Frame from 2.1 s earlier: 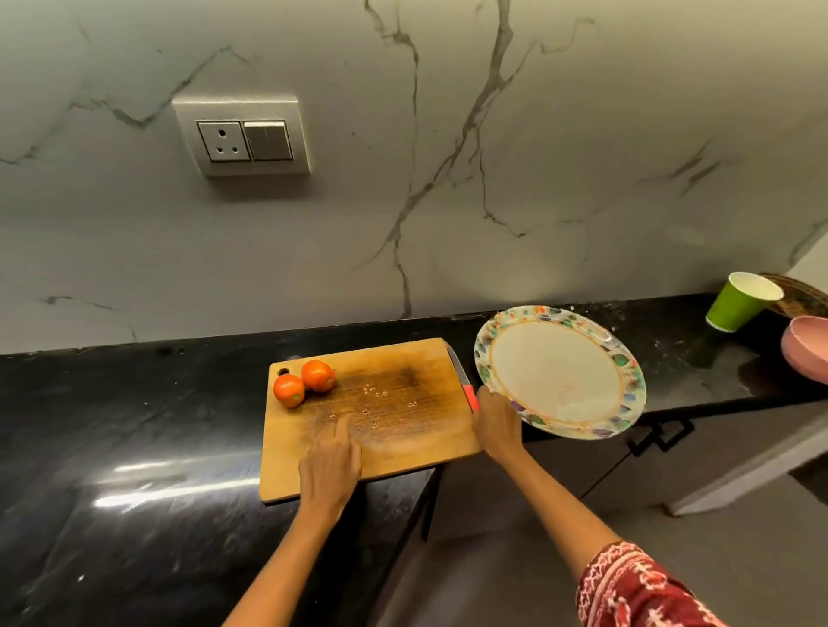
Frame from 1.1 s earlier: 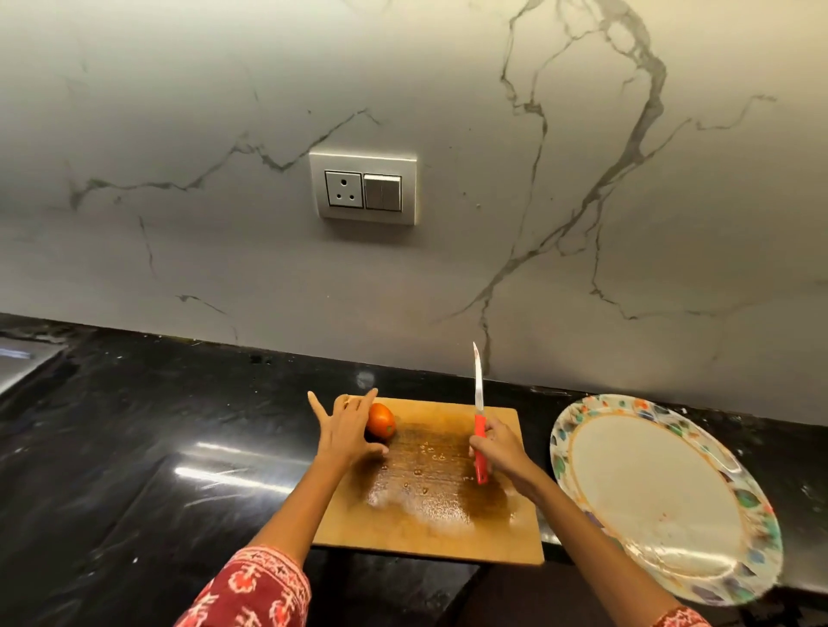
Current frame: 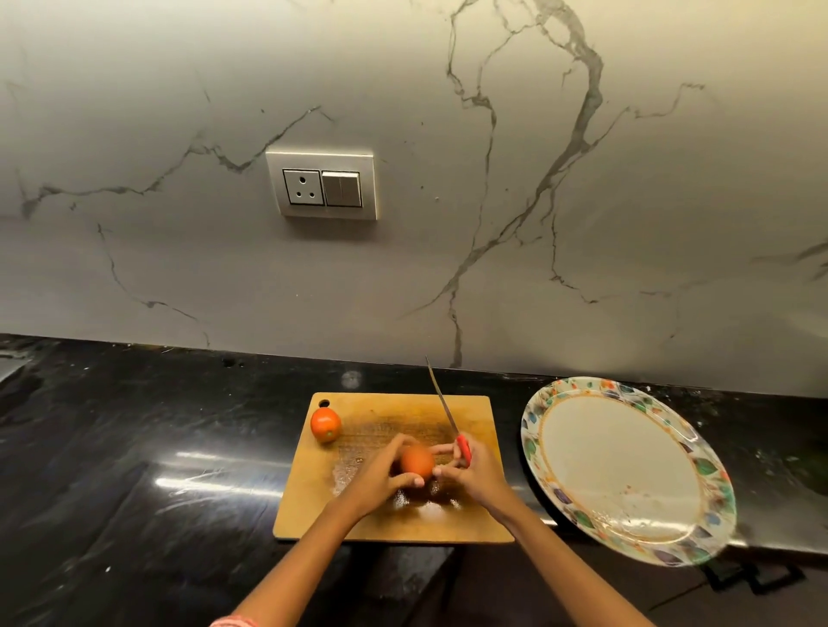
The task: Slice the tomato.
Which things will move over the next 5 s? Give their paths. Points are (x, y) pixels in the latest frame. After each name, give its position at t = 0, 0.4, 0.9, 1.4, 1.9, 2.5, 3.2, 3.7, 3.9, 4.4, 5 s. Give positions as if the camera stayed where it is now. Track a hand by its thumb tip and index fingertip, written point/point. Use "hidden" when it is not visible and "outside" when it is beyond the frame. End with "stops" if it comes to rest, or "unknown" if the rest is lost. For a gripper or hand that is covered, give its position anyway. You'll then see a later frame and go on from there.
red-handled knife: (452, 419) (450, 415) (443, 450) (436, 457) (437, 452) (441, 455) (443, 459) (444, 467) (445, 467) (444, 473) (449, 457)
red tomato: (415, 462) (409, 456) (419, 452) (414, 449) (418, 451) (420, 453) (420, 453) (418, 452) (421, 449) (423, 450) (418, 444)
left hand: (429, 482)/(423, 449) (420, 476)/(412, 435) (425, 473)/(418, 433) (428, 474)/(414, 430) (430, 474)/(421, 436) (432, 476)/(419, 431) (429, 475)/(417, 435) (426, 475)/(415, 436) (428, 471)/(417, 433) (428, 475)/(420, 437) (423, 467)/(411, 421)
right hand: (437, 471)/(455, 459) (430, 452)/(442, 447) (453, 470)/(445, 495) (451, 490)/(446, 482) (439, 470)/(442, 470) (448, 478)/(449, 475) (453, 482)/(448, 474) (454, 491)/(449, 484) (455, 486)/(448, 478) (456, 493)/(447, 486) (452, 474)/(451, 487)

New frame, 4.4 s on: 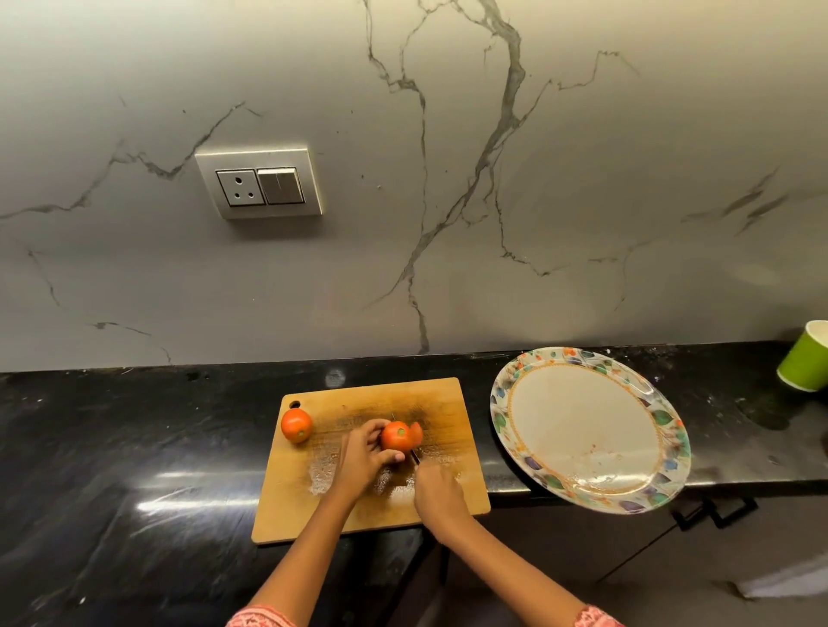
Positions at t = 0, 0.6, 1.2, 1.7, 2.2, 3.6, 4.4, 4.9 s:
red-handled knife: (414, 455) (416, 440) (416, 433) (407, 436) (407, 438) (401, 428) (395, 421) (405, 449)
left hand: (403, 460)/(392, 425) (397, 453)/(381, 410) (405, 448)/(390, 413) (400, 449)/(383, 413) (399, 451)/(385, 413) (401, 449)/(388, 414) (400, 451)/(385, 418) (395, 451)/(381, 420)
right hand: (431, 474)/(423, 468) (423, 456)/(424, 469) (426, 453)/(429, 458) (416, 458)/(420, 461) (414, 457)/(418, 461) (407, 446)/(414, 439) (407, 444)/(414, 443) (419, 466)/(414, 455)

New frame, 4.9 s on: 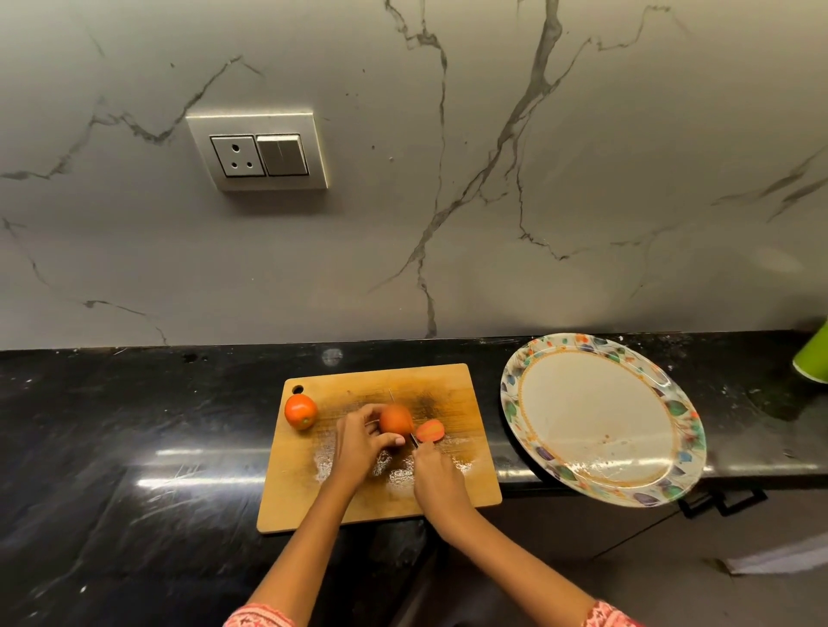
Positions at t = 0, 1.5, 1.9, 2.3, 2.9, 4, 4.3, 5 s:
red-handled knife: (413, 438) (414, 425) (414, 428) (415, 427) (417, 432) (417, 425) (416, 425) (415, 417)
right hand: (428, 457)/(422, 444) (421, 444)/(426, 454) (425, 448)/(429, 452) (431, 454)/(431, 454) (430, 455)/(430, 453) (428, 449)/(429, 452) (425, 445)/(429, 449) (422, 438)/(426, 444)

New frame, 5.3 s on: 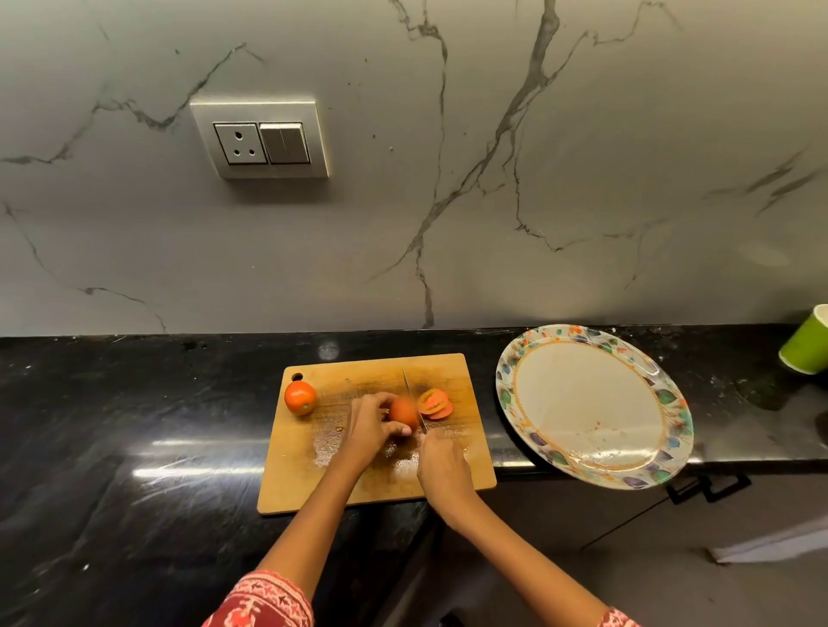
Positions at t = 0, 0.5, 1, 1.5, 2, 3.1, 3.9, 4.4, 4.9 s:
red-handled knife: (418, 411) (414, 412) (411, 416) (418, 431) (416, 428) (421, 445) (410, 410) (419, 412) (419, 407)
left hand: (410, 431)/(399, 399) (406, 434)/(397, 401) (407, 434)/(395, 402) (410, 426)/(398, 391) (413, 429)/(401, 396) (395, 422)/(383, 393) (409, 428)/(386, 396) (419, 433)/(397, 396) (413, 428)/(398, 392)
right hand: (423, 429)/(427, 434) (421, 433)/(424, 436) (423, 439)/(422, 437) (429, 443)/(428, 442) (432, 447)/(426, 440) (445, 477)/(448, 474) (421, 429)/(425, 438) (431, 430)/(434, 438) (429, 429)/(433, 438)

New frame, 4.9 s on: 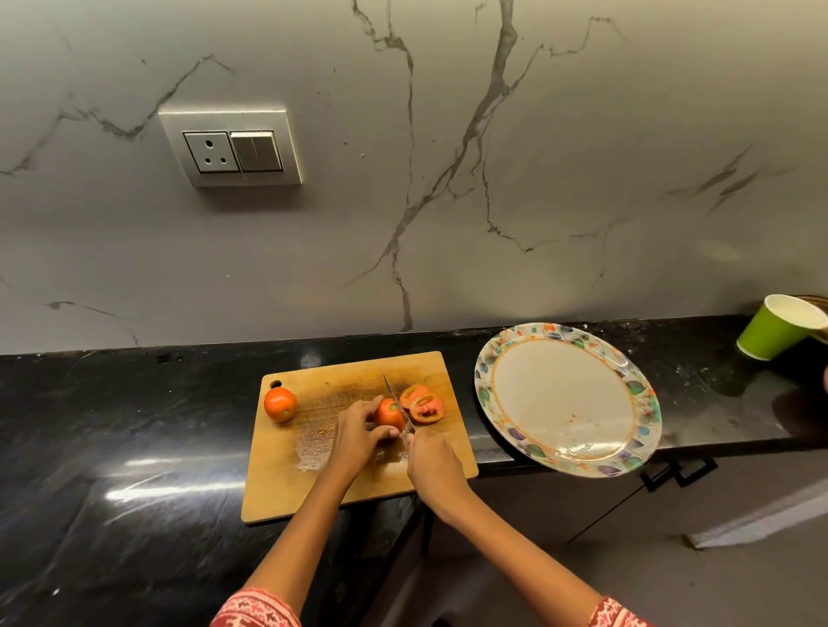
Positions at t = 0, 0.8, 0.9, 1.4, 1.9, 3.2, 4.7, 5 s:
red-handled knife: (400, 407) (402, 406) (399, 403) (400, 401) (399, 409) (410, 433) (385, 401) (389, 407)
right hand: (410, 429)/(415, 438) (412, 427)/(417, 434) (409, 423)/(412, 429) (410, 420)/(413, 428) (410, 430)/(414, 438) (433, 454)/(432, 454) (400, 430)/(405, 424) (404, 433)/(407, 434)

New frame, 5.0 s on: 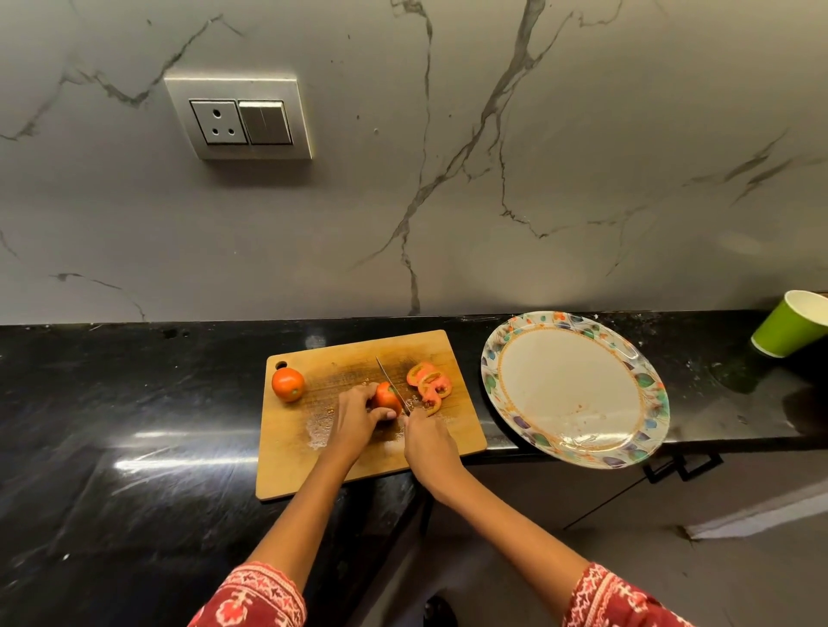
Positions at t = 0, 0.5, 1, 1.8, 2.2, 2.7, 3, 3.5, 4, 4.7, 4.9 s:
red-handled knife: (395, 390) (390, 389) (388, 394) (402, 425) (412, 416) (410, 390) (417, 394) (407, 380) (380, 380) (379, 371) (376, 377)
red tomato: (386, 397) (387, 397) (386, 396) (382, 399) (371, 401) (371, 415) (372, 416) (373, 395) (372, 408) stops
left hand: (393, 411)/(381, 386) (392, 414)/(379, 392) (389, 413)/(373, 391) (387, 413)/(371, 384) (376, 414)/(363, 387) (381, 437)/(363, 396) (386, 436)/(367, 387) (389, 406)/(366, 375) (369, 388)/(374, 407) (374, 438)/(368, 390) (381, 432)/(372, 381)
right hand: (409, 417)/(412, 418) (404, 417)/(404, 417) (400, 418)/(403, 420) (427, 442)/(419, 438) (438, 443)/(437, 441) (422, 414)/(427, 421) (428, 418)/(430, 430) (417, 402)/(416, 413) (377, 438)/(373, 391) (371, 421)/(374, 394) (373, 424)/(371, 395)

